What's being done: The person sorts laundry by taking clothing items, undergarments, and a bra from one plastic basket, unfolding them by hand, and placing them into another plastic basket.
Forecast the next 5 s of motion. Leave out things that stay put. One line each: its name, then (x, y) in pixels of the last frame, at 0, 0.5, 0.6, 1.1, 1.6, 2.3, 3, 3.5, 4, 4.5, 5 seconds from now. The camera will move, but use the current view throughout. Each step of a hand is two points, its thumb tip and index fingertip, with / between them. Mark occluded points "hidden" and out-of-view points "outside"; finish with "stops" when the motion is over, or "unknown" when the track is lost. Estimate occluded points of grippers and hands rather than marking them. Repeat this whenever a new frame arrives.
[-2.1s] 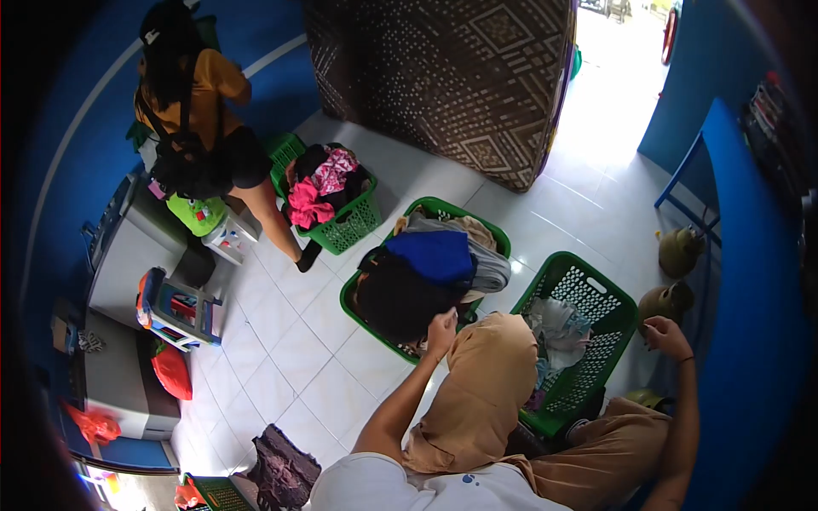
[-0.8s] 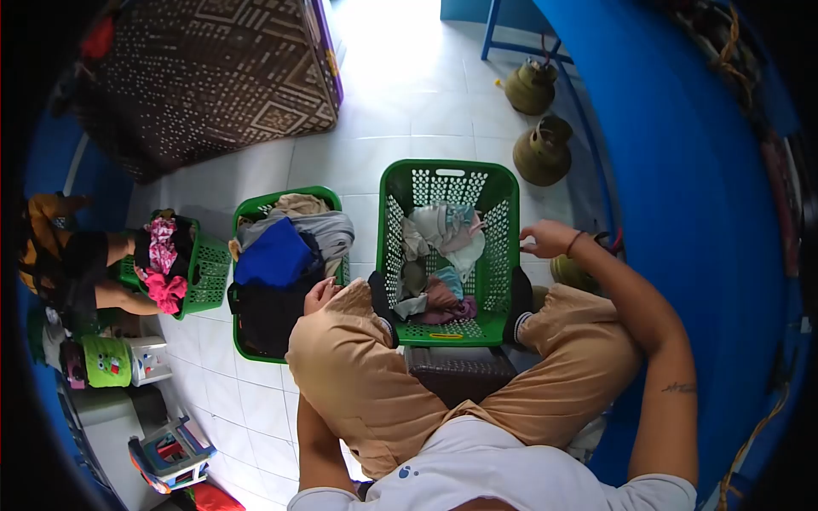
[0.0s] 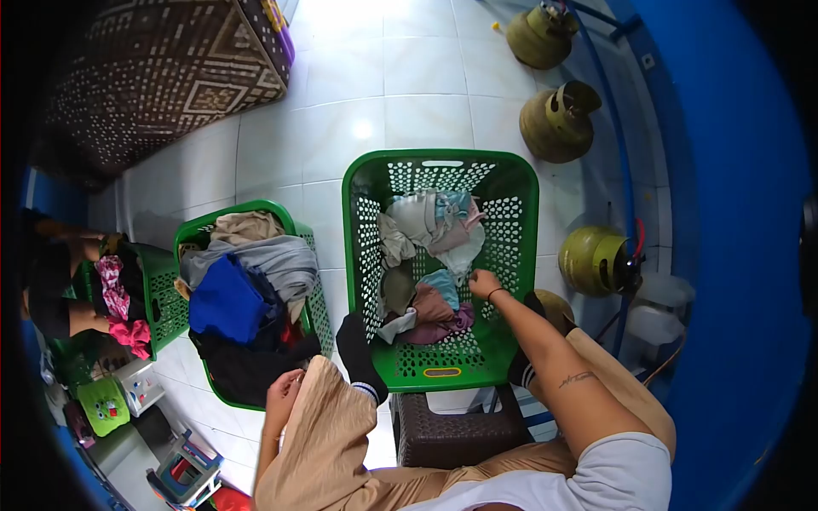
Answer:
light blue underwear: (451, 204) (451, 204) (451, 204) (451, 204) (451, 204) (436, 208) (454, 335) (462, 245) (475, 317) (522, 312) (606, 477)
bright pink underwear: hidden hidden hidden hidden hidden hidden (417, 256) (419, 255) (452, 329) (481, 329) outside
light grey bra: (415, 216) (415, 216) (415, 216) (415, 218) (417, 253) (467, 318) stops
left hand: (299, 381)/(301, 372) (350, 236)/(336, 219) (355, 230)/(344, 218) (357, 235)/(353, 227) (356, 233)/(351, 226) (357, 231)/(352, 224) (397, 292)/(393, 277) (400, 290)/(397, 284) (403, 309)/(403, 305) (462, 315)/(472, 297) (422, 495)/(403, 405)
right hand: (470, 282)/(472, 281) (459, 234)/(464, 227) (456, 228)/(461, 220) (440, 222)/(452, 209) (425, 287)/(432, 274) (434, 224)/(447, 210) (461, 337)/(464, 333) (439, 261)/(425, 242) (452, 342)/(441, 335) (513, 304)/(487, 301) (713, 468)/(705, 453)

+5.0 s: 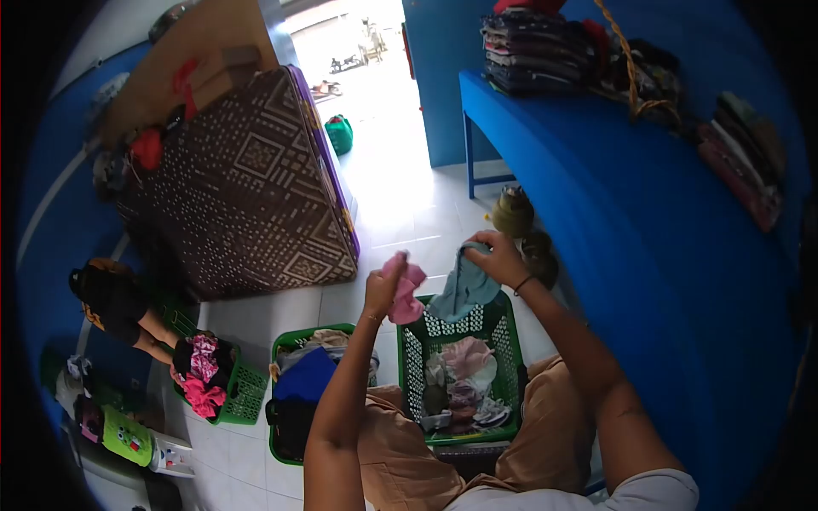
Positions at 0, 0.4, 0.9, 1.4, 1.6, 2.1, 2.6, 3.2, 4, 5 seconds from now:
light blue underwear: (464, 286) (474, 296) (456, 297) (446, 319) (455, 311) (442, 325) (466, 280) (480, 284) (425, 283) (476, 279)
bright pink underwear: (404, 290) (435, 310) (407, 324) (404, 312) (413, 315) (416, 305) (405, 310) (410, 350) (389, 317) (375, 333)
left hand: (408, 269)/(408, 274) (448, 293)/(448, 273) (421, 293)/(430, 297) (416, 295)/(422, 278) (426, 306)/(433, 285) (420, 296)/(423, 274) (411, 283)/(423, 282) (440, 323)/(440, 334) (384, 273)/(398, 271) (379, 283)/(395, 289)
right hand: (472, 250)/(464, 250) (461, 259)/(465, 271) (479, 253)/(482, 253) (457, 293)/(442, 284) (458, 298)/(446, 291) (452, 311)/(452, 309) (477, 248)/(461, 236) (504, 219)/(479, 224) (471, 277)/(466, 291) (516, 244)/(508, 237)

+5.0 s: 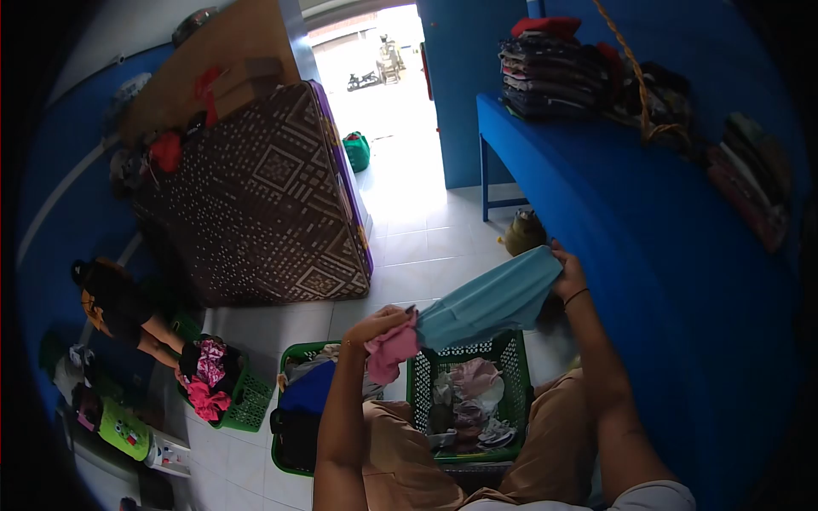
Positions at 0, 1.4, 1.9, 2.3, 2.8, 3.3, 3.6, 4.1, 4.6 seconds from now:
light blue underwear: (489, 301) (473, 319) (401, 354) (287, 364) (306, 387) stops
bright pink underwear: (391, 349) (390, 348) (383, 312) (330, 325) (414, 306) (447, 302) (463, 318) (457, 338) (453, 327)
left hand: (397, 301)/(411, 308) (406, 300)/(421, 308) (367, 298)/(367, 288) (298, 328)/(300, 337) (384, 286)/(401, 289) (421, 284)/(427, 282) (441, 293)/(443, 289) (447, 304)/(453, 303) (438, 298)/(449, 295)
right hand: (529, 268)/(522, 261) (517, 264)/(506, 260) (512, 282)/(506, 280) (502, 290)/(497, 290) (465, 302)/(459, 302) (466, 293)/(468, 291) (470, 286)/(466, 291) (463, 293)/(457, 292) (460, 298)/(458, 294)

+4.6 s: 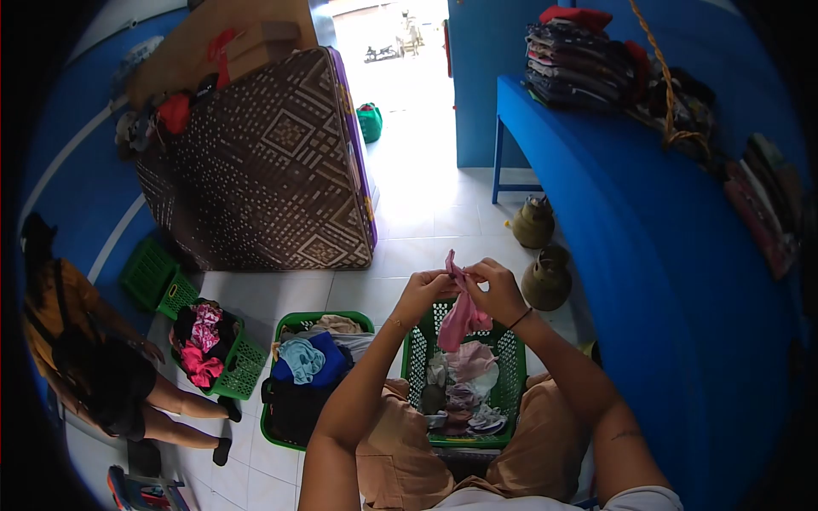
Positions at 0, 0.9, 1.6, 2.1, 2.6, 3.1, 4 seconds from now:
bright pink underwear: (460, 309) (463, 312) (460, 310) (474, 298) (466, 311) (473, 303) (448, 291)
left hand: (447, 278)/(458, 275) (439, 271)/(448, 273) (440, 270)/(448, 283) (449, 296)/(447, 301) (452, 287)/(454, 294) (441, 282)/(449, 284) (437, 271)/(447, 266)
right hand: (470, 280)/(468, 275) (479, 279)/(469, 280) (479, 289)/(473, 285) (501, 254)/(492, 255) (481, 295)/(484, 291) (485, 284)/(483, 282) (469, 283)/(462, 296)

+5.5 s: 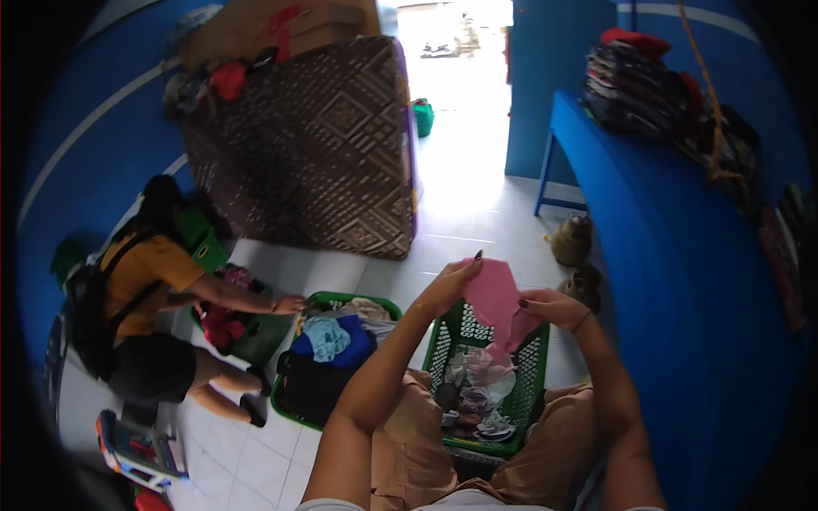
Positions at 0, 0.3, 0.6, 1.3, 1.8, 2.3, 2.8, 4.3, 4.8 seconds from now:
bright pink underwear: (497, 300) (488, 306) (455, 290) (375, 302) (339, 314) (344, 326) stops
left hand: (478, 258)/(487, 274) (448, 252)/(449, 267) (428, 250)/(430, 257) (350, 260)/(353, 259) (351, 286)/(352, 288) (417, 309)/(411, 311) (461, 369)/(455, 370) unknown
right hand: (525, 301)/(511, 302) (525, 288)/(522, 294) (534, 297)/(533, 300) (542, 306)/(541, 304) (535, 312)/(535, 307) (587, 268)/(591, 254) (644, 228)/(654, 215) unknown

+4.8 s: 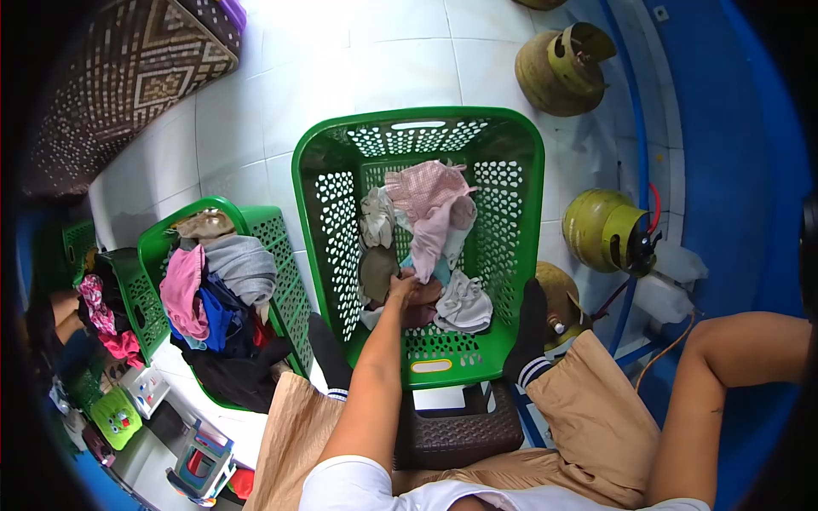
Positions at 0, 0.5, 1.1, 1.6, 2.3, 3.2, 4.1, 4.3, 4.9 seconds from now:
pale lilac underwear: hidden (444, 259) (458, 346) outside (580, 481) outside outside outside (445, 503)
brownish rose underwear: (421, 294) (421, 296) (445, 386) outside hidden outside outside outside outside

